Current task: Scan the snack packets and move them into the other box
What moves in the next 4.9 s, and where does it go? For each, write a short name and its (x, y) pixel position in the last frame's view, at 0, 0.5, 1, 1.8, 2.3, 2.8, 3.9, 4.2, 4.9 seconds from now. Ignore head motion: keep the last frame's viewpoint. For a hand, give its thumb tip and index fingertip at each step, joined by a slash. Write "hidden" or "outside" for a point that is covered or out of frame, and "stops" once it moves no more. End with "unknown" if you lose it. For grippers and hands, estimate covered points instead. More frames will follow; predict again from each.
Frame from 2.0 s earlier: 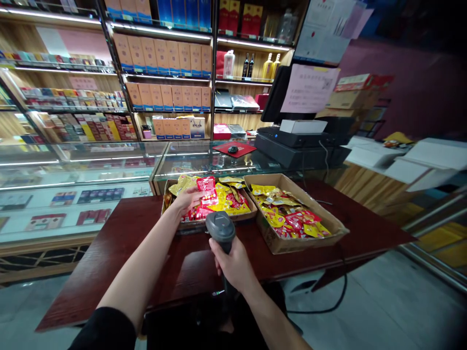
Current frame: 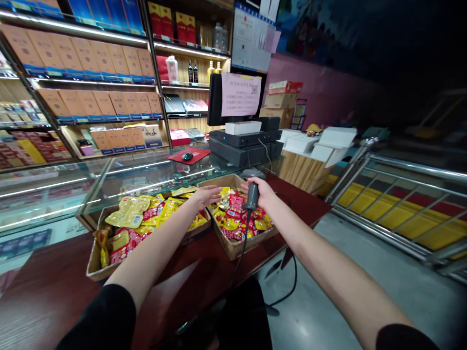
gray barcode scanner: (252, 189) (204, 198) (182, 209) (181, 215) (169, 216) (177, 211) (159, 263) (169, 242) (248, 184)
yellow snack packet: hidden (173, 207) (165, 211) (160, 205) (154, 214) (160, 214) (160, 212) (159, 206) (231, 183)
left hand: (223, 188)/(219, 187) (167, 192)/(165, 190) (162, 213)/(161, 208) (153, 207)/(150, 195) (152, 206)/(152, 196) (158, 212)/(158, 210) (157, 212)/(156, 209) (157, 212)/(155, 210) (231, 185)/(228, 181)
right hand: (248, 181)/(248, 182) (199, 188)/(196, 188) (175, 203)/(173, 203) (174, 213)/(175, 208) (163, 215)/(158, 215) (170, 210)/(167, 208) (141, 272)/(150, 279) (153, 252)/(157, 244) (240, 180)/(240, 180)

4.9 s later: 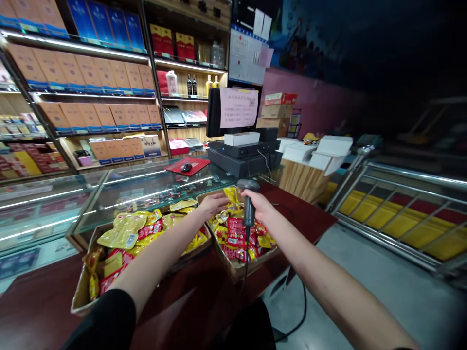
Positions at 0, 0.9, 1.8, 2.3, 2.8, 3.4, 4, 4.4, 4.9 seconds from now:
gray barcode scanner: (249, 199) (190, 225) (173, 234) (176, 228) (173, 237) (158, 278) (157, 279) (176, 236) (188, 219)
yellow snack packet: (231, 196) (218, 218) (218, 218) (218, 218) (218, 218) (218, 218) (218, 218) (218, 218) hidden
yellow snack packet: hidden (164, 226) (153, 227) (153, 226) (152, 222) (152, 222) (154, 223) (153, 222) (165, 223)
left hand: (232, 199)/(229, 195) (156, 236)/(153, 237) (151, 219)/(150, 221) (152, 230)/(153, 227) (151, 229)/(147, 229) (151, 229)/(146, 230) (151, 229)/(149, 224) (151, 230)/(147, 229) (163, 229)/(158, 227)
right hand: (241, 194)/(241, 194) (178, 224)/(182, 227) (164, 233)/(161, 232) (169, 227)/(165, 223) (161, 243)/(163, 235) (141, 292)/(151, 298) (141, 292)/(149, 301) (165, 243)/(166, 235) (183, 215)/(178, 214)

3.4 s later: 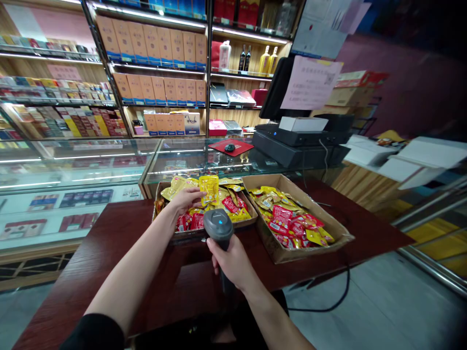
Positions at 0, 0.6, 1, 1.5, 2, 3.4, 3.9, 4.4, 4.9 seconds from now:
gray barcode scanner: (220, 234) (220, 235) (236, 205) (243, 194) (309, 193) (204, 191) (217, 195) (243, 200) (246, 209)
yellow snack packet: (209, 189) (209, 190) (210, 189) (218, 192) (277, 186) (269, 201) stops
pale gold snack pouch: (181, 184) (181, 184) (181, 184) (181, 184) (181, 184) (185, 187) (197, 190) (215, 194) (217, 196)
left hand: (208, 194)/(202, 194) (206, 194)/(204, 190) (208, 195)/(202, 194) (217, 197)/(211, 194) (276, 187)/(271, 185) (182, 189)/(181, 184) (196, 197)/(200, 192) (208, 188)/(202, 184) (209, 197)/(208, 194)
right hand: (208, 240)/(212, 248) (209, 239)/(212, 249) (226, 208)/(225, 202) (238, 189)/(233, 187) (305, 184)/(298, 181) (198, 185)/(196, 183) (209, 188)/(206, 186) (238, 194)/(233, 190) (243, 209)/(240, 199)

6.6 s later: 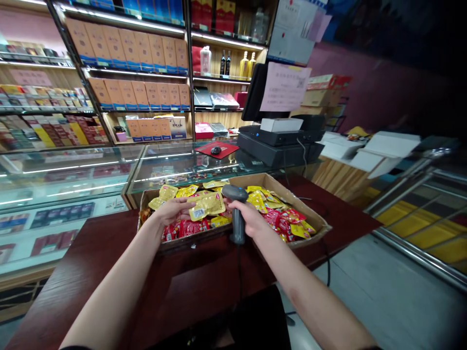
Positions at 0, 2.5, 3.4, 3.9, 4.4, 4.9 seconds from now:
gray barcode scanner: (236, 205) (213, 202) (206, 217) (201, 214) (202, 214) (215, 199)
pale gold snack pouch: (207, 205) (253, 204) stops
right hand: (229, 206)/(227, 199) (205, 193)/(206, 193) (195, 222)/(200, 228) (192, 221)/(197, 227) (194, 221)/(198, 228) (205, 198)/(203, 194)

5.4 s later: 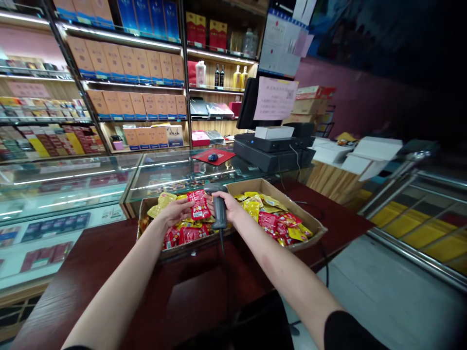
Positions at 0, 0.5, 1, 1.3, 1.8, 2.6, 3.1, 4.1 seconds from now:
gray barcode scanner: (218, 204) (264, 193) (297, 199) (263, 195) (215, 206) (208, 210) (216, 207) (207, 222)
red snack packet: (199, 204) (243, 188) (276, 210) stops
yellow snack packet: hidden hidden hidden hidden (186, 199) (182, 203) (196, 205) (190, 189)
left hand: (196, 204)/(194, 202) (238, 185)/(237, 184) (255, 188)/(252, 188) (215, 184)/(214, 183) (183, 208)/(183, 206) (187, 210)/(178, 204) (194, 206)/(189, 202) (189, 194)/(188, 190)
right hand: (213, 195)/(205, 196) (260, 182)/(252, 181) (291, 188)/(286, 186) (257, 186)/(251, 185) (207, 198)/(204, 199) (199, 207)/(199, 208) (209, 205)/(205, 203) (198, 228)/(202, 233)

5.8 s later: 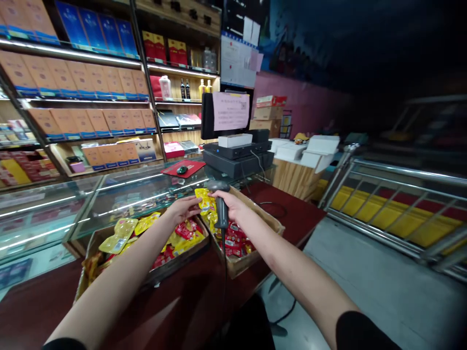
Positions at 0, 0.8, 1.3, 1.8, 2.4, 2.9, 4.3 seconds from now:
gray barcode scanner: hidden (216, 203) (154, 226) (157, 229) (180, 223) (167, 222) (156, 255)
yellow snack packet: (206, 200) (210, 214) (212, 223) stops
pale gold snack pouch: (125, 227) (125, 227) (121, 232) (139, 227) (160, 220) (152, 216) (159, 220)
left hand: (202, 200)/(198, 197) (184, 199)/(182, 196) (122, 227)/(122, 219) unknown

